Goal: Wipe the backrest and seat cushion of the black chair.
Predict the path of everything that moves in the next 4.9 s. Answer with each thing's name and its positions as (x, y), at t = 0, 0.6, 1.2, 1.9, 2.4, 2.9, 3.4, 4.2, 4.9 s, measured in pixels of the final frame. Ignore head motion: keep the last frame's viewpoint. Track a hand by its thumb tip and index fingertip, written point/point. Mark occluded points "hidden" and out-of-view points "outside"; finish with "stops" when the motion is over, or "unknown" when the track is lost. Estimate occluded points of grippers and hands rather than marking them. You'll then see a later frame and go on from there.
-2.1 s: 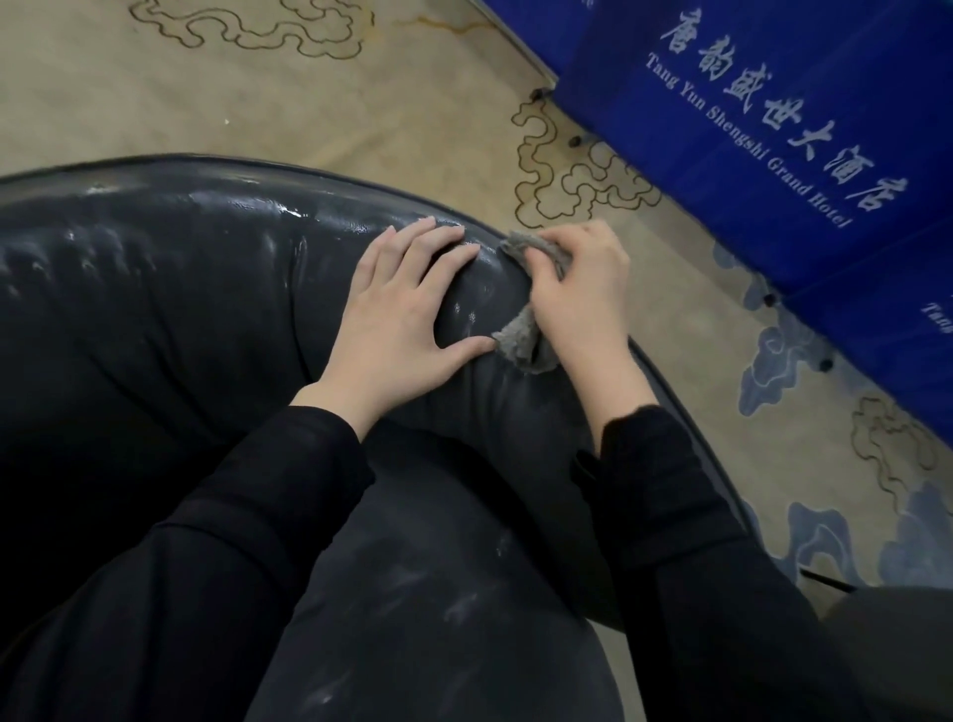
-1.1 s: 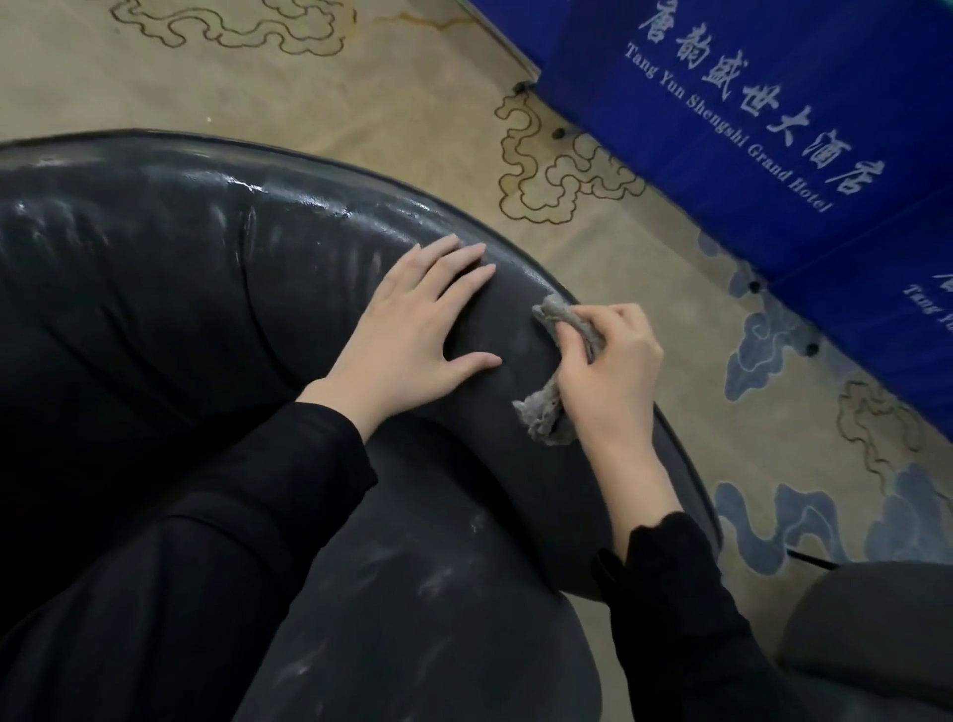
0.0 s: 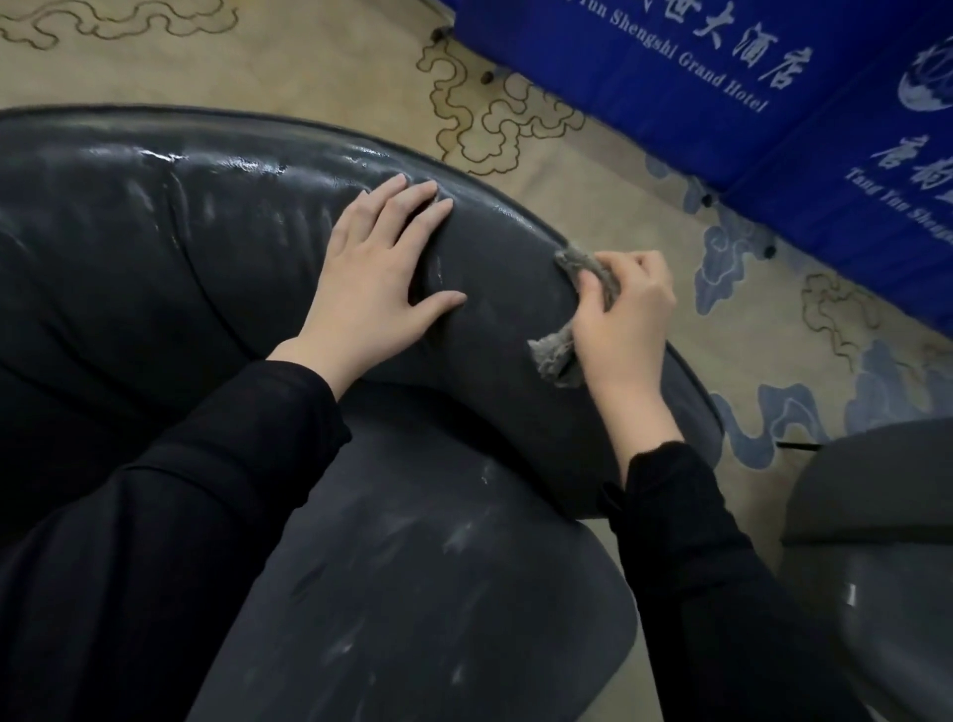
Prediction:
small gray cloth: (576, 316) (575, 346) (602, 337) (648, 378) (639, 476) (665, 494) (700, 455) (561, 485) (353, 657)
left hand: (463, 286)/(440, 193) (460, 285)/(439, 191) (554, 354)/(539, 242) (548, 365)/(548, 267) (550, 366)/(552, 267) (572, 392)/(571, 291) (571, 392)/(571, 291) (472, 445)/(475, 372) outside
right hand: (588, 269)/(584, 263) (591, 316)/(593, 302) (621, 303)/(622, 293) (661, 338)/(653, 330) (651, 448)/(653, 433) (677, 469)/(685, 458) (721, 427)/(722, 414) (566, 452)/(568, 434) (329, 625)/(319, 612)

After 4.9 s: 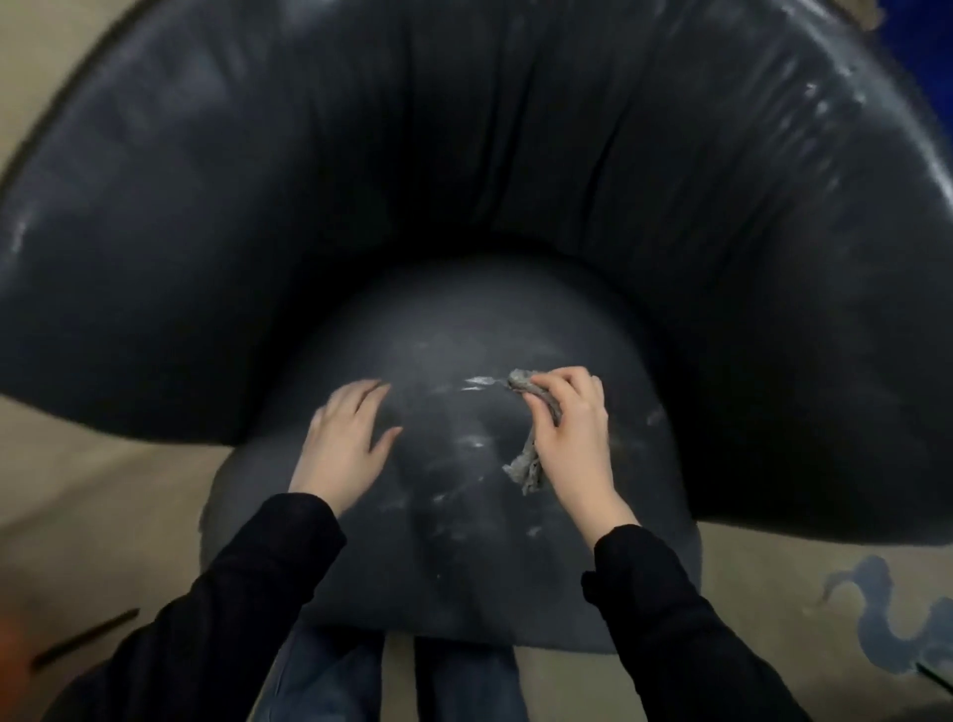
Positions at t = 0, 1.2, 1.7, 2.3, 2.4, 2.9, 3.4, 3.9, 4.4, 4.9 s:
small gray cloth: (530, 427) (287, 522) (248, 495) (306, 464) (337, 445) (288, 488) (310, 451) (372, 402) (430, 360) (402, 344)
left hand: (395, 428)/(383, 384) (287, 562)/(207, 543) (282, 566)/(212, 545) (289, 557)/(216, 543) (295, 541)/(226, 524) (305, 523)/(240, 509) (295, 494)/(239, 478) (316, 448)/(270, 432) (317, 447)/(271, 430) (362, 394)/(323, 369)
right hand: (531, 393)/(527, 381) (282, 515)/(274, 497) (235, 483)/(226, 483) (295, 442)/(283, 440) (333, 418)/(316, 415) (284, 484)/(266, 469) (308, 431)/(286, 428) (378, 380)/(359, 371) (439, 342)/(428, 329) (409, 322)/(392, 315)

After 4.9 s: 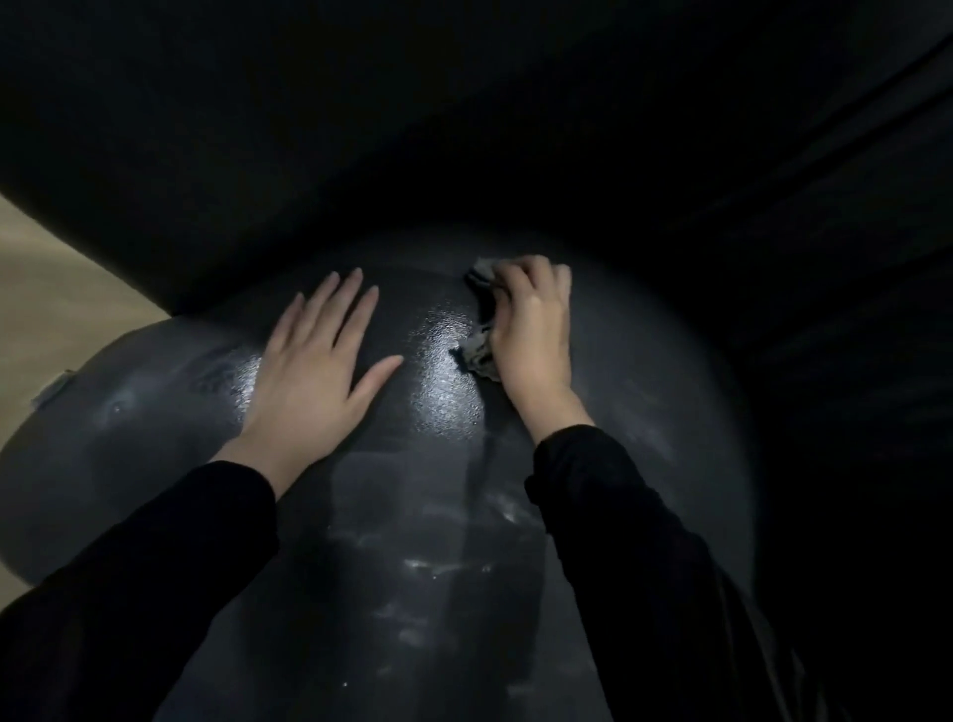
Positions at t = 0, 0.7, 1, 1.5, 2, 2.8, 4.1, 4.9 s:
small gray cloth: (482, 320) (479, 340) (467, 446) (621, 373) (614, 434) (677, 472) (601, 578) (711, 629)
left hand: (396, 351)/(362, 286) (388, 350)/(365, 284) (367, 372)/(348, 305) (369, 369)/(346, 305) (369, 373)/(348, 308) (526, 393)/(530, 323) (541, 409)/(543, 336) (542, 410)/(541, 337)
right hand: (511, 298)/(496, 276) (494, 314)/(479, 298) (488, 427)/(471, 406) (641, 369)/(629, 348) (635, 422)/(623, 400) (702, 467)/(694, 448) (618, 577)/(624, 554) (741, 644)/(761, 638)

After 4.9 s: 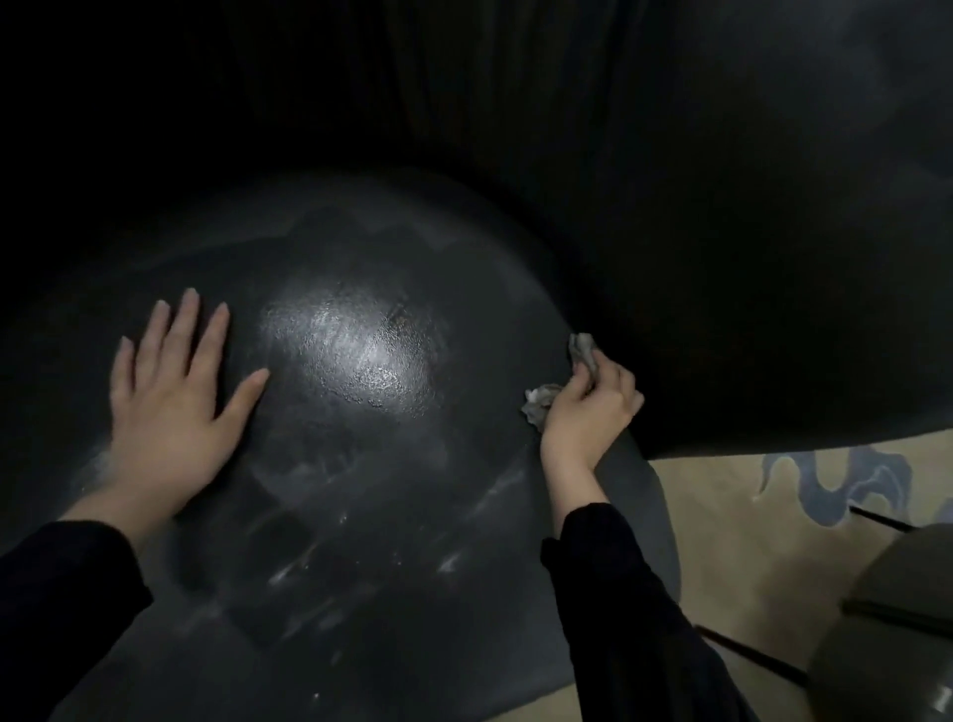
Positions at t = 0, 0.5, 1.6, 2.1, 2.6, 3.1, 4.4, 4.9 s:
small gray cloth: (564, 380) (588, 394) (479, 478) (442, 509) (474, 472) (449, 448) (118, 586) (488, 563)
left hand: (263, 367)/(217, 304) (259, 370)/(214, 310) (257, 373)/(216, 305) (246, 379)/(215, 312) (89, 477)/(67, 407) (52, 524)/(39, 439) (28, 659)/outside (23, 662)/outside
right hand: (586, 370)/(597, 351) (590, 392)/(627, 378) (489, 496)/(496, 453) (446, 539)/(452, 495) (474, 504)/(487, 455) (460, 475)/(466, 424) (201, 599)/(129, 578) (494, 604)/(500, 550)

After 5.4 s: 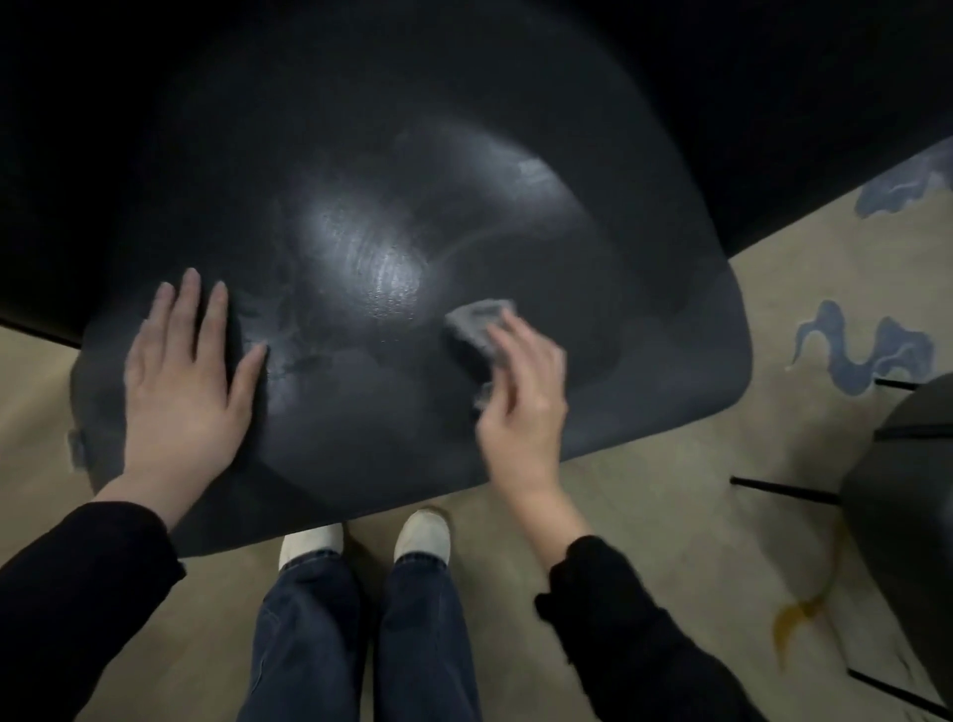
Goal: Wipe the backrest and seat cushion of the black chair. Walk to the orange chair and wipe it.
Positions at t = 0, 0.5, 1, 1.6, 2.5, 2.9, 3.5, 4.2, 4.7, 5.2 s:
small gray cloth: (482, 339) (537, 369) (732, 334) (529, 336) (411, 327) (293, 344) (258, 349) hidden hidden hidden
left hand: (256, 341)/(208, 286) (271, 344)/(236, 289) (345, 344)/(310, 283) (344, 346)/(312, 285) (235, 393)/(194, 331) (217, 401)/(177, 341) (153, 446)/(129, 384) unknown
right hand: (509, 374)/(496, 326) (540, 408)/(546, 365) (732, 362)/(744, 327) (533, 372)/(532, 330) (414, 342)/(423, 321) (305, 366)/(299, 346) (254, 360)/(256, 325) unknown

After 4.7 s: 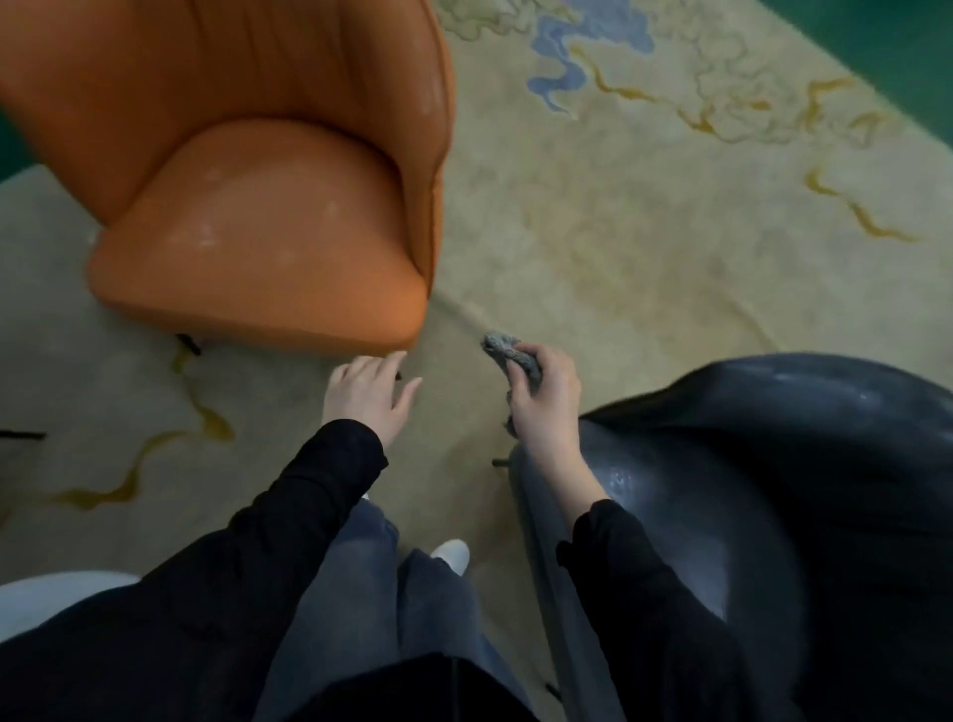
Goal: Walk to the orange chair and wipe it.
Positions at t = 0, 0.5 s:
small gray cloth: (512, 362) (306, 274)
left hand: (412, 377)/(395, 356) (223, 294)/(208, 279)
right hand: (513, 362)/(512, 350) (305, 272)/(302, 261)

